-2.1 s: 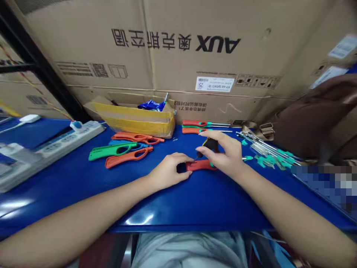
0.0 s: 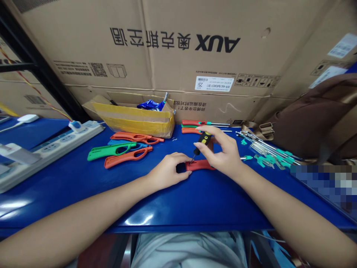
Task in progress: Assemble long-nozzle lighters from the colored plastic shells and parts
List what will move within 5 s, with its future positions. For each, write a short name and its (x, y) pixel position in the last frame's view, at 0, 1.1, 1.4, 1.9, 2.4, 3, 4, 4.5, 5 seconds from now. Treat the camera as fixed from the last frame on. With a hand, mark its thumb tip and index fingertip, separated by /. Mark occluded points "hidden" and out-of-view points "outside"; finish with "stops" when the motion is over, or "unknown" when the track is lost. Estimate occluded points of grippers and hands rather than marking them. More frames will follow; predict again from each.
black and yellow screwdriver: (201, 144) (198, 145) (200, 144) (198, 146) (202, 146) (199, 145) (198, 144) (201, 145) (251, 127)
right hand: (197, 145)/(196, 131) (202, 145)/(192, 128) (201, 144)/(194, 125) (202, 145)/(193, 129) (196, 149)/(194, 135) (203, 146)/(192, 130) (198, 146)/(191, 133) (196, 152)/(189, 138) (241, 125)/(249, 123)

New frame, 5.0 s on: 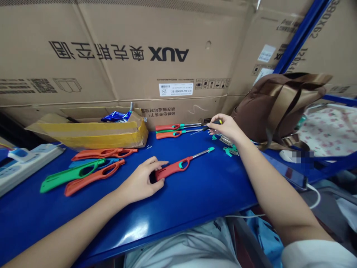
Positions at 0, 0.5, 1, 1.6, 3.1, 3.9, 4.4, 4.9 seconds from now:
red long-nozzle lighter: (175, 167) (174, 167) (173, 168) (171, 160) (168, 163) (167, 165) (171, 158) (178, 138)
black and yellow screwdriver: (213, 125) (221, 146) stops
left hand: (162, 179)/(171, 164) (167, 175)/(169, 163) (167, 175)/(169, 167) (163, 166)/(164, 162) (167, 171)/(169, 166) (166, 174)/(170, 167) (167, 165)/(170, 160) (175, 144)/(176, 141)
right hand: (206, 124)/(212, 122) (213, 145)/(215, 142) (215, 143)/(215, 137) (208, 151)/(206, 148) (186, 157)/(183, 158) (186, 157)/(184, 160) (187, 151)/(185, 151) (193, 137)/(190, 132)

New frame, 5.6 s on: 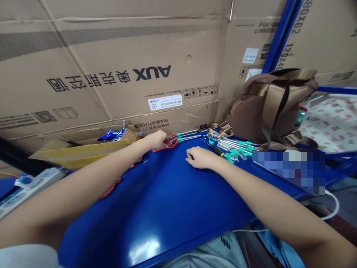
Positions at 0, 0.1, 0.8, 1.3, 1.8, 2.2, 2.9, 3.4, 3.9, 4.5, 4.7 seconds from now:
orange lighter shell half: (112, 188) (112, 188) (112, 188) (112, 188) (91, 199) (91, 198) (138, 180) (150, 177) (167, 178) (166, 181) (164, 182)
left hand: (169, 147)/(169, 142) (168, 146)/(168, 141) (171, 149)/(169, 142) (154, 182)/(157, 178) (147, 181)/(143, 170) (147, 182)/(144, 169) (172, 211)/(176, 185) (152, 182)/(146, 167) (160, 187)/(164, 177) (162, 186)/(163, 173) (161, 186)/(161, 170)
right hand: (187, 160)/(190, 161) (187, 160)/(190, 161) (187, 160)/(191, 161) (187, 162)/(192, 163) (187, 163)/(192, 164) (187, 163)/(192, 164) (186, 163)/(192, 164) (186, 164)/(192, 165) (182, 163)/(188, 166) (172, 157)/(167, 163) (168, 187)/(163, 173)

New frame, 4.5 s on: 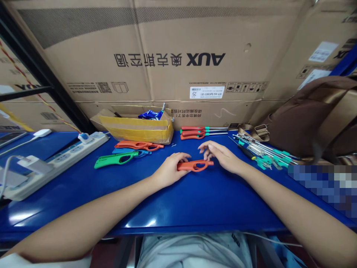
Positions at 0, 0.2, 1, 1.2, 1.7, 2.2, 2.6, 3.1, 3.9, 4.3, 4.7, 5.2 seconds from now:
orange lighter shell half: (194, 166) (194, 167) (201, 181) (199, 183) (199, 178) (200, 175) (200, 170) stops
orange lighter shell half: hidden (193, 162) (191, 161) (191, 162) (191, 163) (195, 158) (197, 158) (197, 159) (190, 153) stops
left hand: (189, 170)/(191, 159) (188, 169)/(190, 155) (181, 167)/(190, 153) (180, 168)/(192, 157) (192, 173)/(197, 163) (190, 173)/(195, 165) (188, 171)/(195, 165) (186, 167)/(192, 164) (190, 173)/(195, 164) (193, 179)/(196, 164) (193, 176)/(195, 164) (193, 176)/(195, 164)
right hand: (208, 145)/(199, 151) (200, 171)/(194, 158) (203, 170)/(204, 170) (205, 172)/(204, 172) (205, 170)/(201, 164) (208, 165)/(206, 166) (210, 164)/(207, 164) (210, 166)/(207, 165) (239, 146)/(242, 144) unknown

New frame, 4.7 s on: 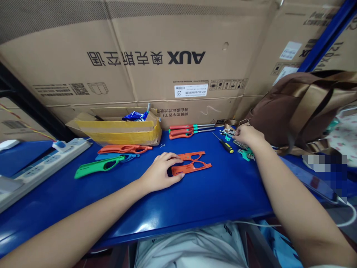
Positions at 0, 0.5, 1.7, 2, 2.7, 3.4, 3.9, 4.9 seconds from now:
orange lighter shell half: (190, 168) (190, 168) (183, 164) (183, 164) (176, 164) stops
metal nozzle tube with wires: hidden (244, 137) (204, 132) (198, 144) (191, 157) (188, 161) stops
left hand: (182, 175)/(184, 163) (182, 175)/(184, 163) (174, 170)/(175, 169) (177, 162)/(176, 155) (179, 162)/(176, 147) (181, 167)/(183, 162) stops
right hand: (233, 138)/(235, 137) (244, 139)/(242, 136) (205, 135)/(202, 137) (195, 145)/(195, 148) (189, 162)/(188, 160) (192, 164)/(188, 163) (190, 164)/(188, 164) (189, 165)/(186, 164)

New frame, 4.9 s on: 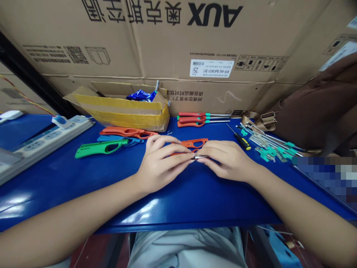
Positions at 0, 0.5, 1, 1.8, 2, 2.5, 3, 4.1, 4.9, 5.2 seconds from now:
metal nozzle tube with wires: (201, 157) (202, 155) (201, 154) (200, 156) (200, 156) (198, 157) (196, 162) (200, 160) (210, 146) (211, 149)
left hand: (190, 159)/(195, 157) (190, 158)/(192, 156) (191, 158)/(191, 155) (191, 160)/(192, 156) (191, 159)/(192, 158) (192, 160)/(193, 159) (193, 161)/(192, 165) (198, 161)/(203, 167) (186, 155)/(190, 151) (185, 156)/(190, 153)
right hand: (200, 160)/(197, 158) (202, 157)/(198, 156) (203, 159)/(198, 155) (200, 159)/(196, 156) (200, 159)/(196, 156) (199, 158)/(196, 156) (196, 164)/(196, 163) (200, 165)/(197, 163) (206, 150)/(205, 150) (206, 151)/(209, 151)

